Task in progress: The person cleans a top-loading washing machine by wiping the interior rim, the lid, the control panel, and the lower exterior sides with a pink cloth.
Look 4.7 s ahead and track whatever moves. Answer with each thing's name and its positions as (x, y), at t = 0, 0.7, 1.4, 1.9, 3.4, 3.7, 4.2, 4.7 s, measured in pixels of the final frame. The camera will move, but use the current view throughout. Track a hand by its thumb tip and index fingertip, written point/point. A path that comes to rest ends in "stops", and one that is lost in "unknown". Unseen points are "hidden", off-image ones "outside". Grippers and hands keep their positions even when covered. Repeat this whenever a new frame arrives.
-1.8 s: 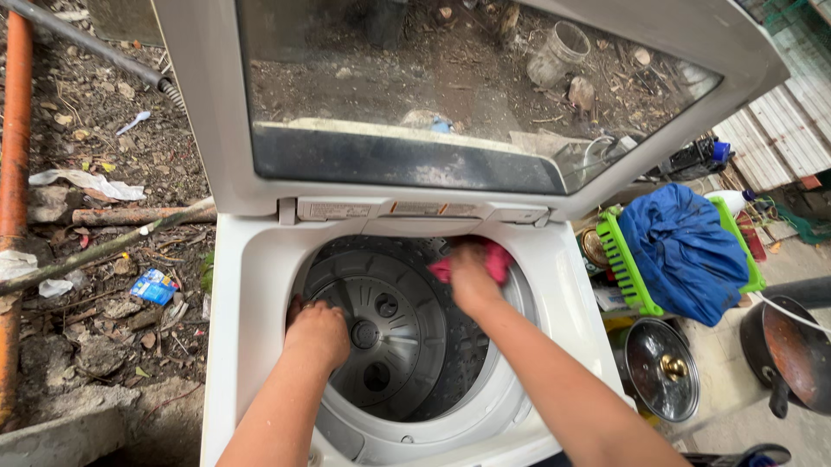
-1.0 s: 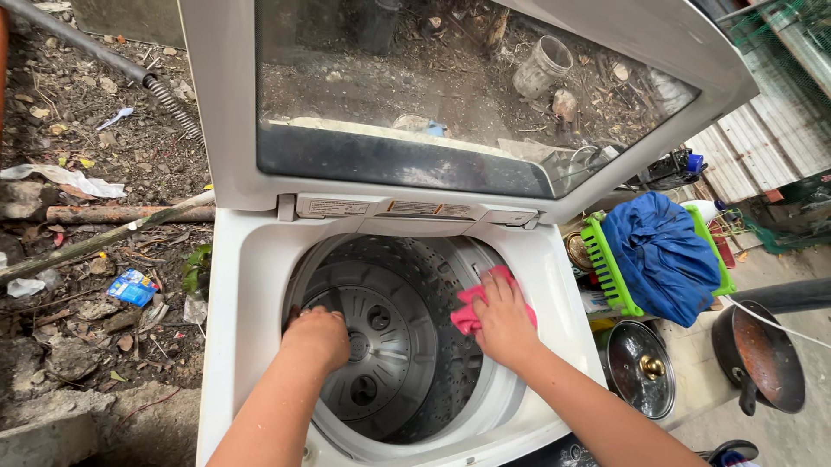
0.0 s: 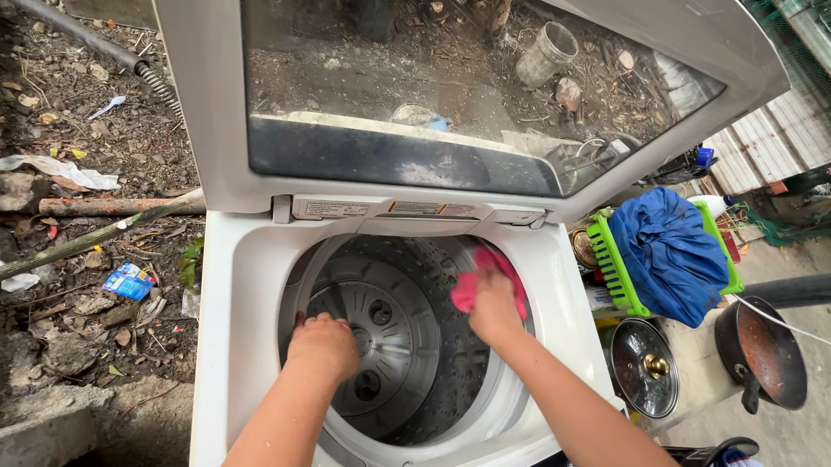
pink cloth: (488, 284) (459, 274) (478, 370) (392, 434) hidden (343, 422) (392, 417) (288, 362)
left hand: (337, 350)/(335, 328) (340, 337)/(334, 310) (336, 340)/(324, 300) (342, 321)/(328, 300) (357, 257)/(360, 244) (365, 258)/(367, 245) (279, 222)/(278, 208) (286, 232)/(284, 226)
right hand: (474, 308)/(481, 265) (459, 286)/(458, 249) (493, 377)/(503, 376) (404, 446)/(408, 451) (289, 313)/(289, 316) (385, 451)/(384, 440) (375, 412)/(377, 423) (280, 350)/(265, 359)

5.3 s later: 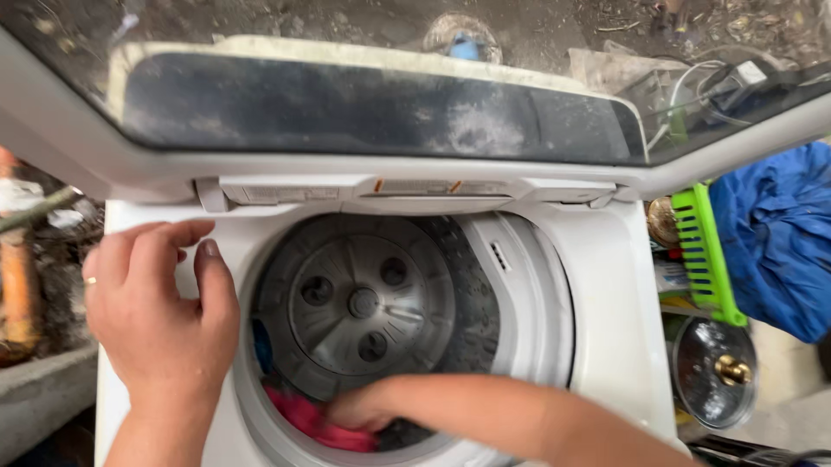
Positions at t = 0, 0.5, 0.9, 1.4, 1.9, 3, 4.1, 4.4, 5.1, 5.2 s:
pink cloth: (318, 422) (481, 358) (463, 250) (352, 451) outside outside outside outside outside outside
glass washing machine lid: (409, 32) (409, 32) (409, 32) (409, 32) (409, 32) (409, 32) (579, 122) (638, 231) (421, 382) (421, 382)
left hand: (205, 253)/(206, 242) (264, 289)/(264, 271) (248, 302)/(255, 281) (83, 322)/(98, 292) outside outside unknown
right hand: (321, 431)/(311, 437) (477, 388)/(475, 357) (443, 267)/(434, 246) (352, 428)/(344, 405) outside outside outside outside outside outside

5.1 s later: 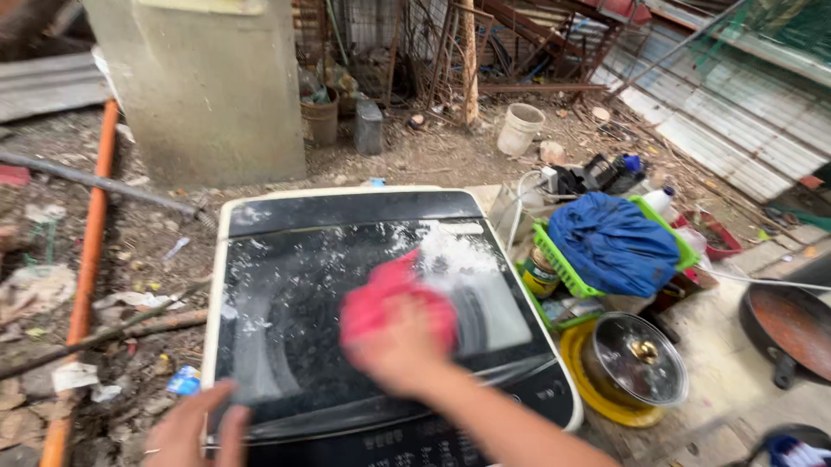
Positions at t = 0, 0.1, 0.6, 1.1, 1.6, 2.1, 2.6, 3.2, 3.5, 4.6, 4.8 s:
pink cloth: (396, 311) (309, 362) (504, 364) (314, 423) (286, 422) (350, 405) (271, 411) (272, 414) (231, 422) (454, 273) (345, 282)
left hand: (242, 408)/(228, 386) (211, 401)/(191, 378) (204, 406)/(180, 372) (165, 417)/(155, 373) (125, 430)/(143, 375) (147, 419)/(167, 369) (164, 415)/(162, 369) (150, 424)/(152, 370) (148, 417)/(159, 366) (312, 350)/(285, 314) (312, 347)/(278, 311)
right hand: (357, 349)/(365, 322) (288, 415)/(295, 409) (484, 378)/(491, 374) outside/(304, 452) outside/(286, 457) (366, 444)/(367, 427) (273, 444)/(255, 419) (260, 435)/(252, 411) (232, 455)/(213, 438) (435, 269)/(443, 238) (329, 291)/(315, 272)

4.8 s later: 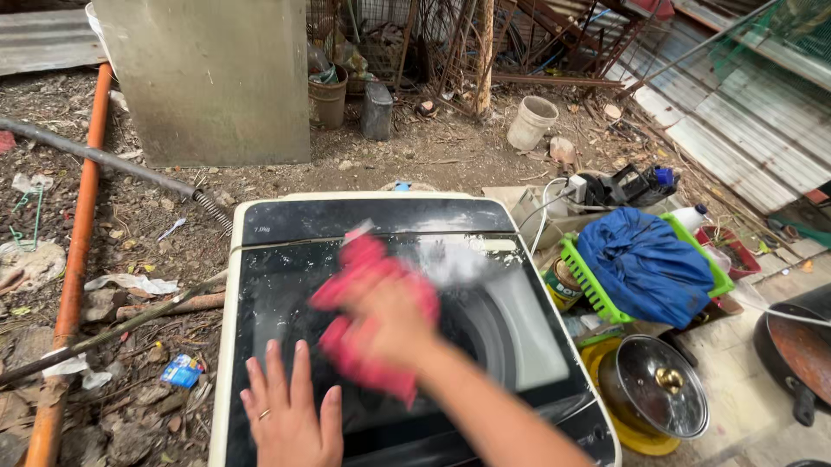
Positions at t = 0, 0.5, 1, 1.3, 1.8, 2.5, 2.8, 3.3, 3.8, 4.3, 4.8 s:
pink cloth: (374, 315) (493, 233) (448, 213) (393, 213) (446, 215) (435, 222) (264, 220) (327, 217) (245, 243) (315, 218) (298, 219)
left hand: (336, 392)/(298, 348) (337, 383)/(300, 349) (312, 370)/(303, 351) (329, 376)/(298, 347) (339, 363)/(310, 322) (296, 303)/(268, 277) (295, 303)/(268, 278) (294, 299)/(265, 275) (285, 296)/(252, 270) (293, 296)/(260, 273) (288, 291)/(256, 267)
right hand: (357, 326)/(341, 303) (477, 216)/(486, 201) (435, 197)/(446, 194) (389, 199)/(388, 188) (425, 202)/(453, 201) (405, 210)/(426, 193) (237, 212)/(237, 188) (315, 200)/(308, 193) (229, 239)/(214, 220) (304, 205)/(301, 199) (290, 207)/(286, 185)

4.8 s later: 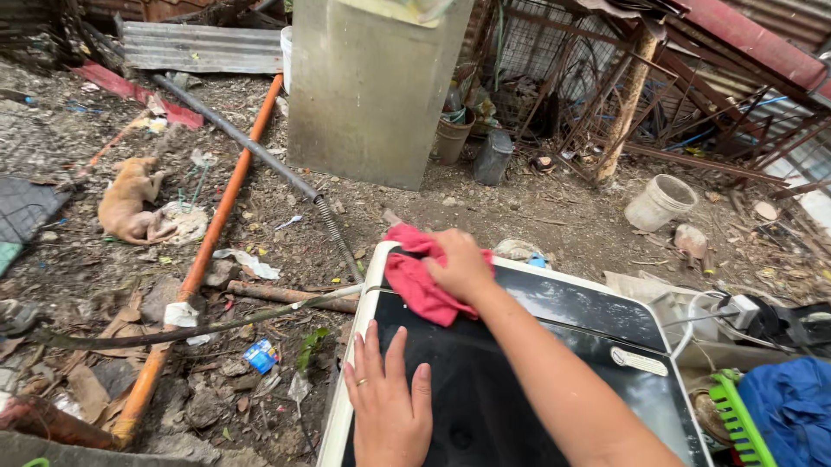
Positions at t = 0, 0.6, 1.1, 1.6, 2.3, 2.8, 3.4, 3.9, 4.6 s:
pink cloth: (431, 275) (399, 312) (443, 390) (430, 356) (546, 345) (586, 374) (591, 380) (587, 369) (559, 344)
left hand: (424, 366)/(397, 329) (421, 366)/(393, 327) (427, 374)/(400, 333) (429, 388)/(415, 343) (496, 400)/(492, 365) (488, 375)/(495, 331) (507, 361)/(503, 319) (508, 361)/(501, 317) (477, 325)/(466, 302)
right hand: (426, 262)/(428, 238) (394, 310)/(394, 267) (497, 371)/(489, 361) (435, 322)/(432, 295) (592, 334)/(601, 317) (526, 360)/(516, 349) (531, 314)/(532, 312) (486, 298)/(494, 292) (451, 306)/(445, 295)

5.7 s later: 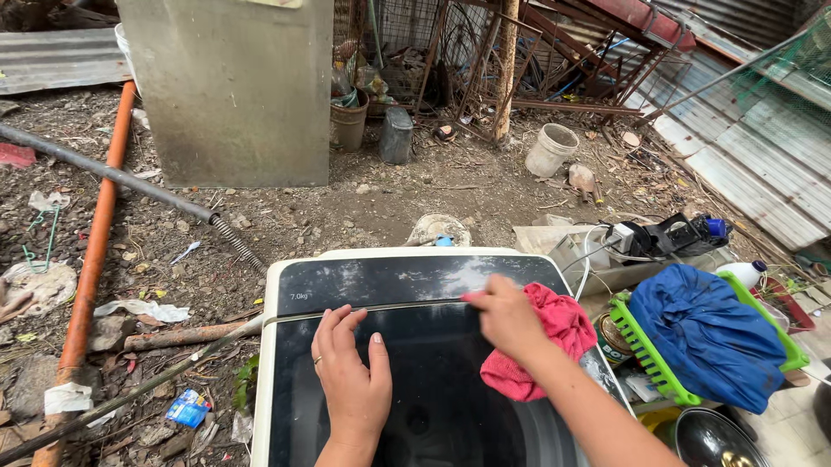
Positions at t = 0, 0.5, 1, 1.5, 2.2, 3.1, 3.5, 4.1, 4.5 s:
pink cloth: (539, 340) (507, 331) (496, 332) (508, 337) (513, 335) (511, 335) (512, 335) (509, 335) (504, 323)
right hand: (483, 305)/(465, 299) (382, 316)/(371, 307) (359, 309)/(364, 300) (480, 301)/(485, 300) (464, 299)/(477, 297) (457, 307)/(459, 303) (442, 320)/(441, 306) (435, 307)/(434, 305) (418, 303)/(418, 298)

